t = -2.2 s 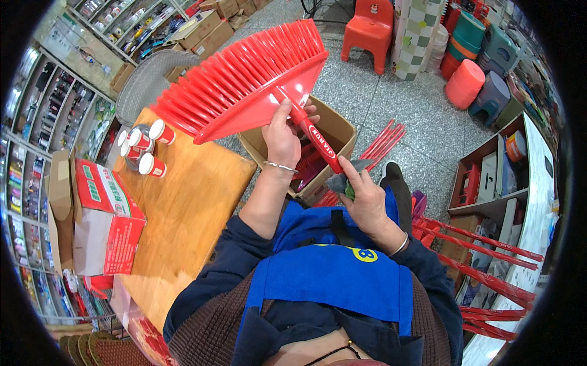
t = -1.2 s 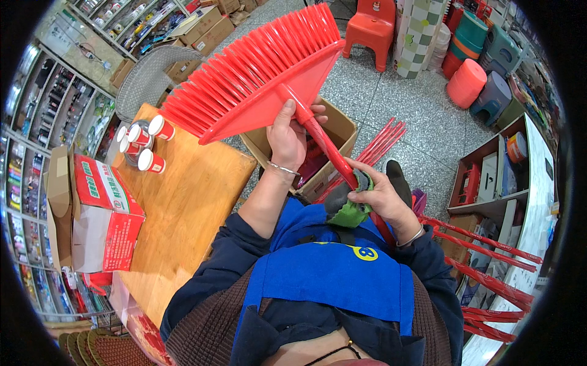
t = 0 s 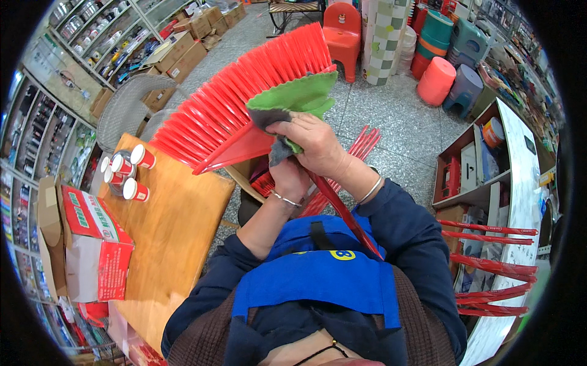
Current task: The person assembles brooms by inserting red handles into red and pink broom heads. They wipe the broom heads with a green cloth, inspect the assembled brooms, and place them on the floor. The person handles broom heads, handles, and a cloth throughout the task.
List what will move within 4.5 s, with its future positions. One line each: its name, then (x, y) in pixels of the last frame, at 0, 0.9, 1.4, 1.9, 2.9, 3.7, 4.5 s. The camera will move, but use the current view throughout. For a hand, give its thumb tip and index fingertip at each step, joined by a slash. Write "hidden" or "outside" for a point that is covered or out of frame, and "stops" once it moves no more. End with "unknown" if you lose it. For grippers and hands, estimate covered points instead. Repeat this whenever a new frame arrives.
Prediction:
red broom: (261, 137) (290, 105) (287, 121) (292, 144) (278, 147) (284, 127) (301, 125)
green and grey cloth: (289, 105) (319, 202) (349, 182) (330, 114) (329, 143) (343, 183) (368, 142)
left hand: (274, 138)/(289, 121) (275, 106)/(308, 109) (311, 124)/(312, 113) (325, 144)/(325, 140) (333, 144)/(338, 140) (313, 128)/(302, 122) (324, 125)/(327, 122)
right hand: (289, 142)/(274, 129) (327, 181)/(326, 167) (363, 156)/(358, 148) (324, 144)/(311, 130) (306, 157)/(297, 147) (340, 187)/(342, 170) (369, 129)/(371, 120)

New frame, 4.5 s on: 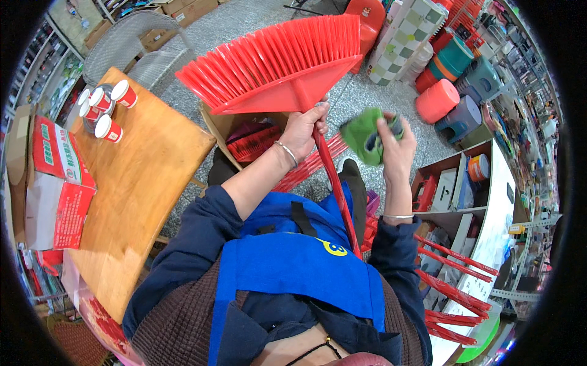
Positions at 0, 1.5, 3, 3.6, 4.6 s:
red broom: (303, 97) (322, 123) (438, 225) (414, 279) (408, 300)
green and grey cloth: (367, 135) (399, 196) (446, 267) (403, 296) (359, 294)
left hand: (327, 103)/(330, 101) (157, 1)/(154, 10) (378, 125)/(384, 133) (365, 132)/(370, 140) (349, 147)/(354, 152)
right hand: (372, 121)/(375, 114) (391, 204)/(397, 196) (470, 276)/(472, 268) (417, 292)/(418, 291) (378, 291)/(371, 297)

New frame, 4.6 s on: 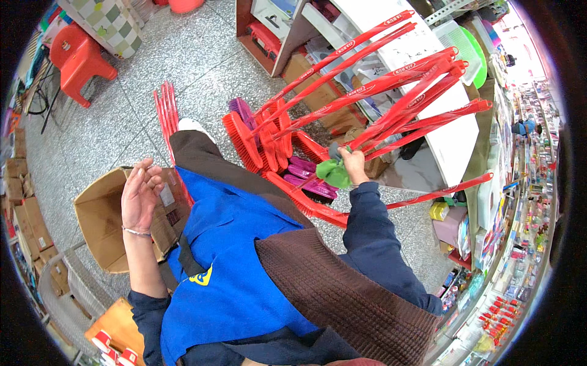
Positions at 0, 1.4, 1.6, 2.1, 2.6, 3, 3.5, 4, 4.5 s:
green and grey cloth: (334, 168) (332, 187) (268, 136) (180, 214) (165, 191) (199, 204) (210, 201) (212, 203) (202, 206)
pink broom head with brown bristles: hidden hidden hidden hidden hidden (166, 201) (182, 198) (184, 198) (182, 202)
left hand: (137, 172)/(147, 161) (132, 180)/(141, 170) (114, 191)/(118, 178) (124, 223)/(126, 219) (132, 218)/(135, 214) (154, 221)/(155, 219) (183, 220)/(182, 224) (186, 215)/(182, 222) (186, 209)/(179, 214)
right hand: (340, 148)/(345, 156) (321, 174)/(330, 165) (265, 125)/(262, 123) (161, 201)/(168, 204) (163, 186)/(161, 191) (194, 186)/(192, 196) (206, 192)/(206, 195) (207, 194)/(209, 196) (195, 206)/(199, 207)

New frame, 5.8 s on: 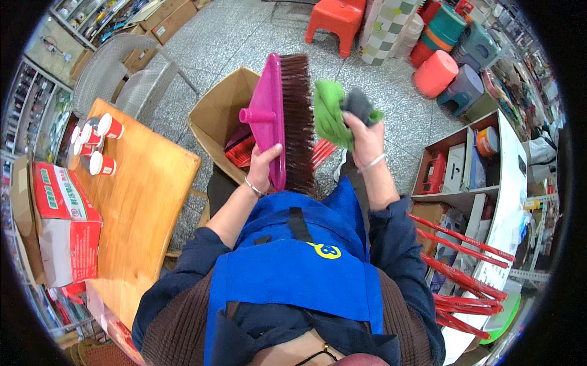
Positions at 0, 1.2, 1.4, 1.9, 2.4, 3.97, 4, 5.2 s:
green and grey cloth: (343, 112) (307, 122) (291, 120) (316, 179) (316, 183) (325, 135) (322, 135) (287, 156)
pink broom head with brown bristles: (283, 121) (290, 111) (284, 87) (284, 78) (315, 117) (277, 127) (276, 126) (296, 132)
left hand: (280, 146)/(279, 136) (275, 119)/(284, 119) (274, 117)/(285, 122) (288, 128)/(264, 116) (292, 150)/(285, 132) (271, 150)/(278, 143) (270, 151)/(278, 144) (274, 162)/(282, 158)
right hand: (344, 115)/(347, 106) (305, 125)/(304, 109) (286, 149)/(283, 126) (326, 156)/(321, 151) (318, 160)/(316, 152) (321, 160)/(323, 143) (316, 164)/(314, 148) (260, 187)/(242, 167)

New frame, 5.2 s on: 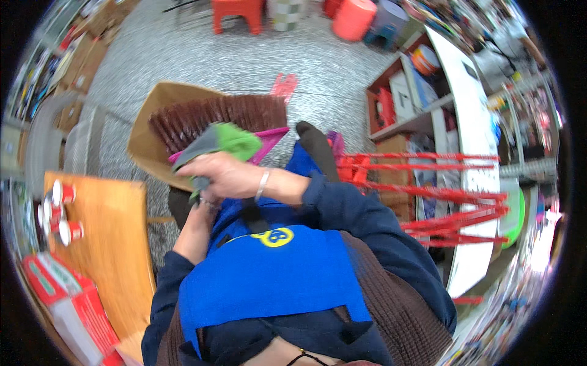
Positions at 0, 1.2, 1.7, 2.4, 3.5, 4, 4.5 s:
green and grey cloth: (218, 146) (275, 186) (273, 185) (270, 161) (272, 157) (268, 160) (263, 148)
pink broom head with brown bristles: (225, 121) (203, 144) (226, 122) (219, 73) (212, 89) (211, 88) (216, 78)
red broom handle: hidden hidden hidden hidden (277, 135) (282, 133) (288, 93)
left hand: (216, 158)/(221, 151) (194, 161)/(198, 155) (219, 139)/(225, 134) (209, 85)/(212, 83) (216, 97)/(217, 97) (218, 106)/(216, 103) (209, 90)/(208, 91)
right hand: (206, 187)/(181, 176) (280, 168)/(274, 166) (278, 167)/(274, 167) (272, 141)/(268, 142) (268, 143)/(277, 147) (266, 147)/(272, 151) (259, 132)/(261, 134)

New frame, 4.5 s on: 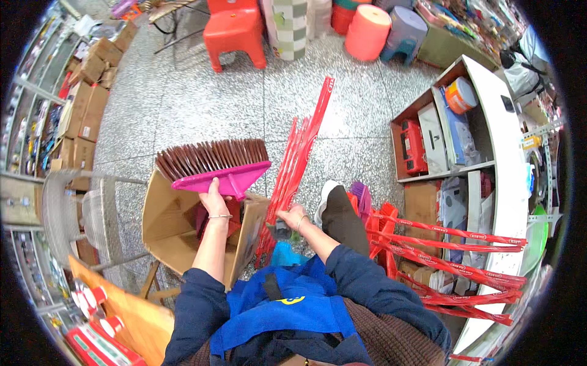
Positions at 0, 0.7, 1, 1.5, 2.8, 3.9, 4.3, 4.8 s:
green and grey cloth: (283, 229) (302, 254) (301, 264) (304, 266) (308, 276) (294, 245) (203, 317) (246, 288)
pink broom head with brown bristles: (216, 169) (167, 319) (151, 345) (153, 333) (153, 345) stops
red broom handle: (305, 160) (328, 209) (331, 223) (336, 226) (236, 297) (249, 266) (216, 271) (251, 259)
left hand: (213, 178)/(212, 177) (191, 292)/(186, 284) (160, 331)/(161, 325) (166, 337)/(166, 332) (260, 299)/(259, 300) (266, 269)/(261, 270) (268, 270)/(257, 254) (280, 280)/(278, 269)
right hand: (277, 213)/(279, 212) (294, 232)/(296, 230) (299, 245)/(300, 241) (301, 247)/(303, 245) (288, 270)/(294, 253) (328, 214)/(297, 217) (202, 316)/(197, 299) (246, 288)/(246, 273)

